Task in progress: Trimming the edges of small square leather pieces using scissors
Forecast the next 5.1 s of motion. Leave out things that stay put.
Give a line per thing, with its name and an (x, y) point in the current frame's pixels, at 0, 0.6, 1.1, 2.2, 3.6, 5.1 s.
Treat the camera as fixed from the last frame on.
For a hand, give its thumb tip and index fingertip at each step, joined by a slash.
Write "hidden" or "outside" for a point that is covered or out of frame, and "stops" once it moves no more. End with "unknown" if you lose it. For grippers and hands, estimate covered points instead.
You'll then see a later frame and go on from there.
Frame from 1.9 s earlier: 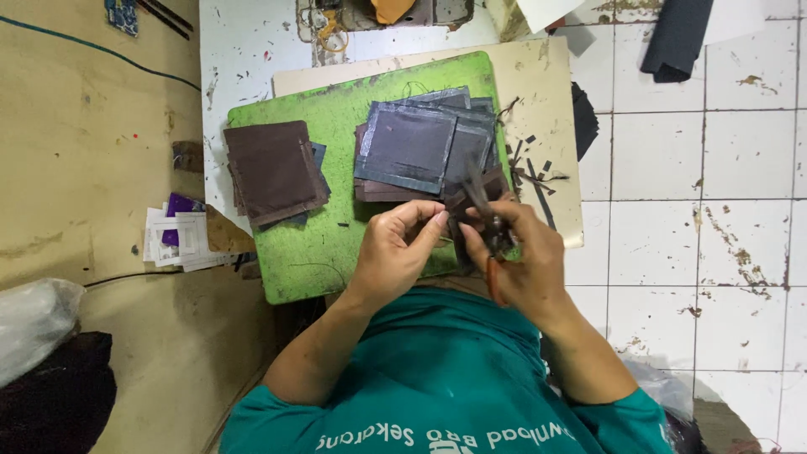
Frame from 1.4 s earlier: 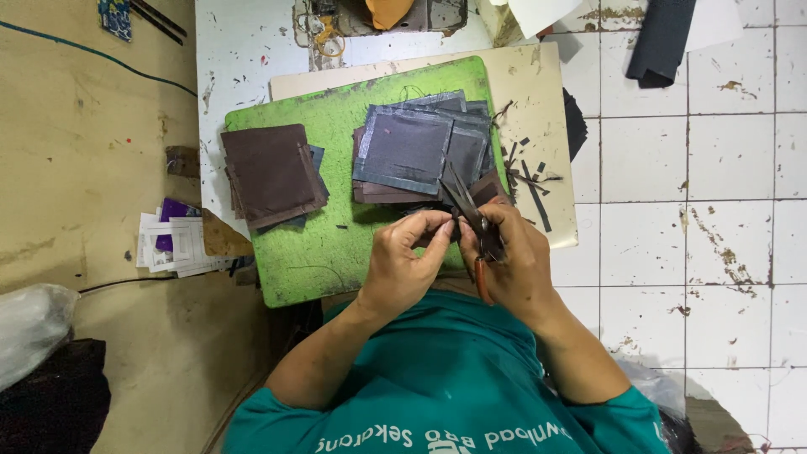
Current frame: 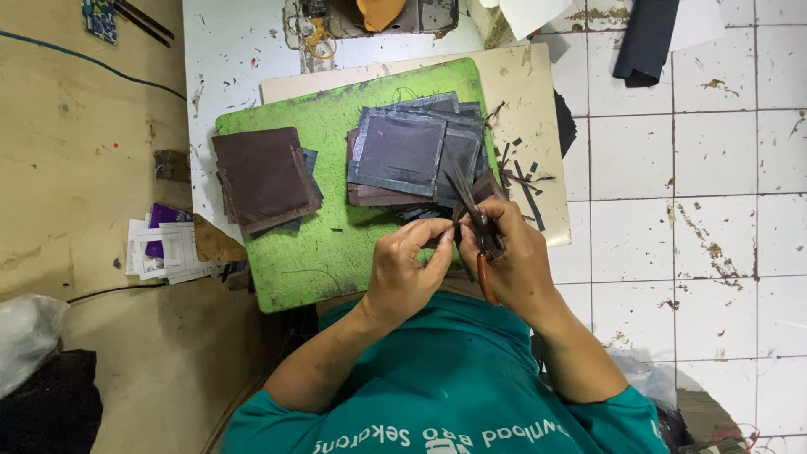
large scissors with reddish-brown handles: (480, 224) (481, 224) (498, 218) (464, 287) (493, 280) (465, 281)
brown leather square: (483, 206) (482, 205) (481, 211) (473, 217) (473, 217) (426, 204)
left hand: (449, 233)/(455, 228) (450, 230)/(456, 226) (451, 231)/(458, 229) (429, 215)/(437, 219) (427, 224)/(426, 209) (397, 185)/(401, 177)
right hand: (466, 229)/(471, 217) (462, 229)/(474, 218) (469, 227)/(480, 209) (495, 282)/(448, 307) (533, 277)/(473, 296) (487, 281)/(452, 301)

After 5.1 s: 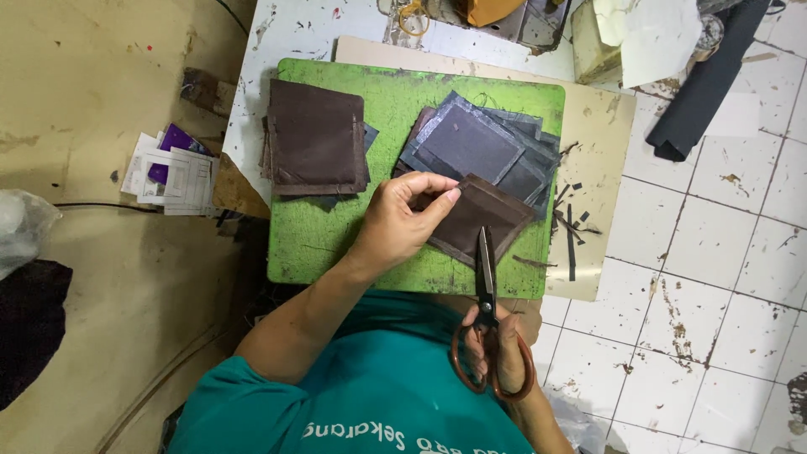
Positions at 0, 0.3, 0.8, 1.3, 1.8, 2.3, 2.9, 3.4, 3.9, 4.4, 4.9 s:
large scissors with reddish-brown handles: (487, 309) (487, 311) (490, 313) (488, 307) (485, 308) (512, 306) (512, 304) (517, 309) (567, 276) (587, 223) (483, 249)
brown leather square: (479, 222) (478, 223) (478, 222) (458, 224) (455, 225) (436, 221) (322, 131) (316, 132) stops
dark blue-grey leather square: (463, 144) (463, 144) (463, 144) (463, 144) (463, 144) (463, 144) (463, 144) (475, 139) (480, 158) (500, 209) (491, 207)
left hand: (457, 195)/(461, 187) (453, 193)/(454, 192) (450, 195)/(447, 195) (421, 191)/(440, 189) (433, 202)/(436, 196) (414, 194)/(419, 194) (355, 132)/(327, 96) (478, 163)/(439, 93) (443, 146)/(443, 150) (447, 241)/(451, 233) (454, 257)/(461, 248)
right hand: (512, 317)/(465, 323) (510, 319)/(464, 323) (512, 323)/(463, 324) (508, 314)/(461, 320) (505, 317)/(459, 319) (531, 318)/(482, 316) (531, 316)/(483, 311) (534, 322)/(488, 316) (549, 280)/(532, 274) (529, 225)/(557, 217) (453, 249)/(477, 244)

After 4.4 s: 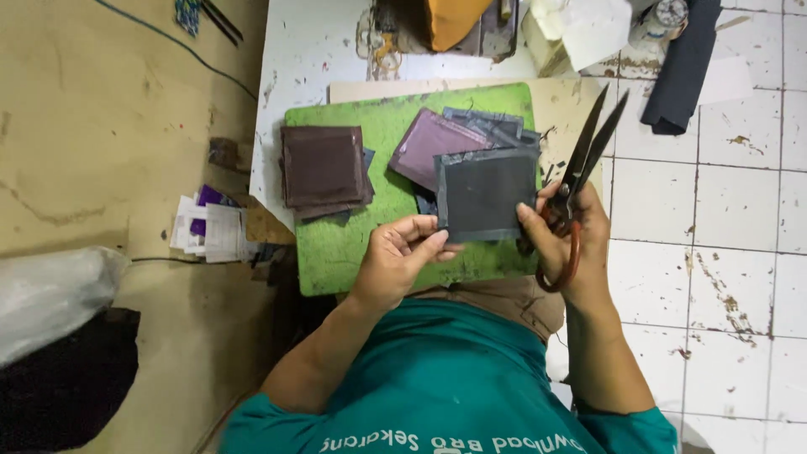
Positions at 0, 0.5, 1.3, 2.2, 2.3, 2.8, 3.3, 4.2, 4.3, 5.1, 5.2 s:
large scissors with reddish-brown handles: (565, 193) (478, 232) (506, 240) (492, 299) (493, 296) (492, 290) (518, 291) (533, 300) (546, 305) (562, 306) (569, 297)
dark blue-grey leather square: (485, 195) (479, 196) (485, 197) (484, 191) (486, 192) (492, 196) (490, 200) (489, 192) (489, 192) (507, 189) (530, 194)
left hand: (446, 231)/(449, 225) (458, 248)/(463, 239) (465, 243)/(470, 247) (459, 233)/(457, 242) (462, 235)/(461, 246) (467, 237)/(466, 249) (462, 234)/(471, 237) (552, 226)/(548, 202) (559, 211)/(566, 203) (500, 200)/(492, 160) (517, 188)/(507, 181)
right hand: (516, 206)/(539, 194) (452, 238)/(471, 229) (482, 238)/(491, 234) (523, 294)/(475, 323) (524, 293)/(476, 320) (523, 286)/(475, 311) (550, 293)/(491, 310) (574, 310)/(509, 318) (587, 312)/(518, 320) (588, 313)/(532, 316) (581, 306)/(534, 307)

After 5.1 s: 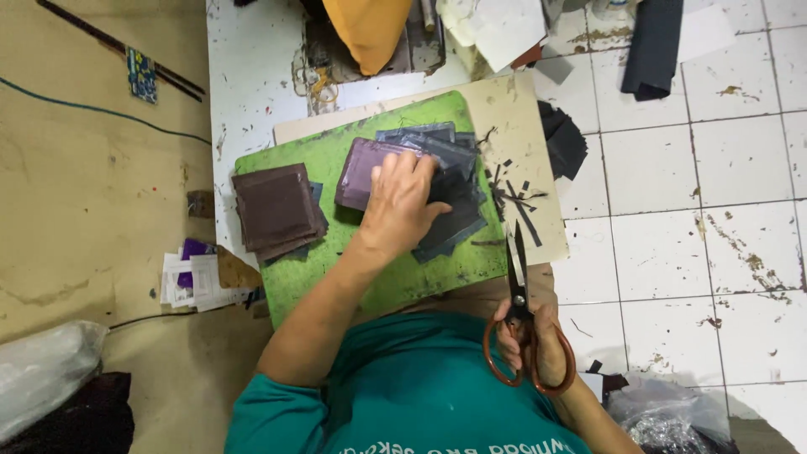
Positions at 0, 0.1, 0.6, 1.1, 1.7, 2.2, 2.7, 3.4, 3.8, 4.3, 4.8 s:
large scissors with reddish-brown handles: (520, 303) (520, 294) (502, 203) (496, 204) (448, 325) (446, 324) (445, 319) (451, 319) (446, 323) (455, 314) (454, 317)
dark blue-grey leather square: (444, 197) (447, 204) (417, 231) (406, 218) (432, 210) (432, 203) (430, 201) (427, 201) (427, 200) stops
left hand: (447, 207)/(430, 170) (445, 196)/(434, 191) (369, 232)/(374, 216) (381, 234)/(384, 226) (411, 255)/(407, 234) (416, 251)/(411, 234) (417, 250)/(412, 234) stops
right hand: (544, 307)/(494, 317) (530, 302)/(491, 309) (459, 230)/(470, 205) (451, 215)/(477, 196) (482, 319)/(433, 347) (480, 319)/(432, 347) (477, 320)/(430, 337) (484, 326)/(437, 340) (481, 321)/(433, 343) (483, 324)/(438, 330) (485, 319)/(440, 338)

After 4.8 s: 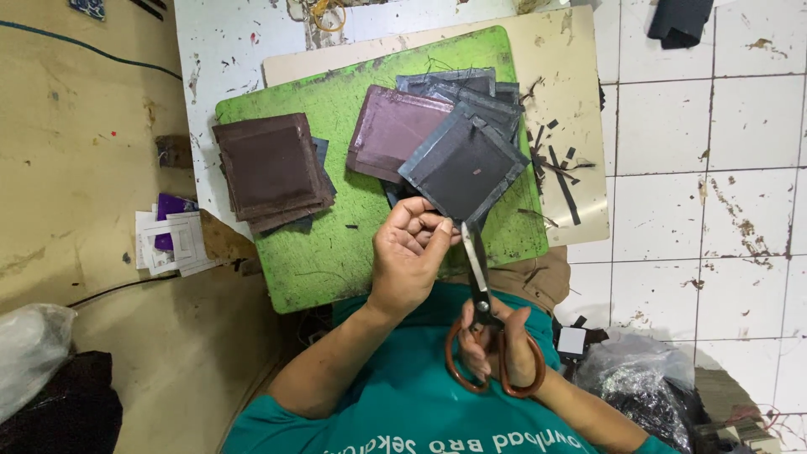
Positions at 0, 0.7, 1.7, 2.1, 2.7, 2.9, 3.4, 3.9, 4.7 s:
dark blue-grey leather square: (463, 165) (475, 182) (477, 181) (482, 185) (483, 188) (484, 188) (484, 191) (486, 190) (490, 195)
left hand: (448, 223)/(440, 209) (445, 232)/(441, 215) (443, 229)/(446, 214) (443, 222)/(449, 224) (444, 226)/(445, 234) (445, 226)/(449, 234) (444, 228)/(449, 233) (447, 230)/(451, 235) (445, 225)/(444, 232)
right hand: (522, 312)/(465, 326) (520, 303)/(464, 321) (523, 291)/(465, 316) (520, 299)/(463, 318) (517, 302)/(468, 322) (512, 306)/(468, 321) (518, 309)/(467, 323) (515, 302)/(465, 319) (510, 310)/(465, 317)

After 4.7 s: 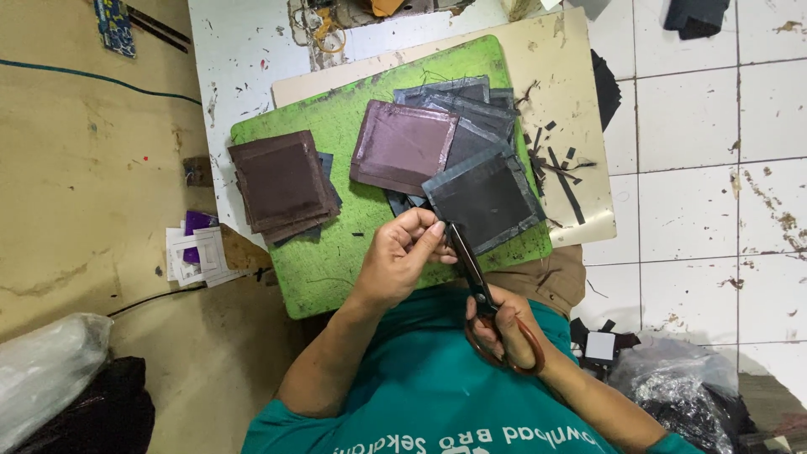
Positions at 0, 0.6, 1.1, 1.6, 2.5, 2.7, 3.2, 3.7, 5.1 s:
large scissors with reddish-brown handles: (482, 299) (485, 302) (484, 297) (480, 292) (487, 295) (487, 291) (492, 293) (493, 295) (544, 283)
dark blue-grey leather square: (484, 198) (480, 199) (482, 201) (484, 201) (484, 203) (492, 211) (481, 203) (486, 208) (486, 218)
left hand: (442, 229)/(442, 236) (442, 229)/(445, 238) (442, 230)/(446, 237) (440, 228)/(449, 235) (446, 231)/(452, 240) (444, 230)/(453, 237) (444, 233)/(453, 238) stops
right hand: (507, 309)/(466, 319) (519, 310)/(469, 326) (508, 309)/(469, 319) (494, 306)/(465, 310) (516, 298)/(473, 318) (510, 300)/(467, 306) (501, 312)/(479, 315) (498, 306)/(486, 311) (496, 288)/(510, 272)

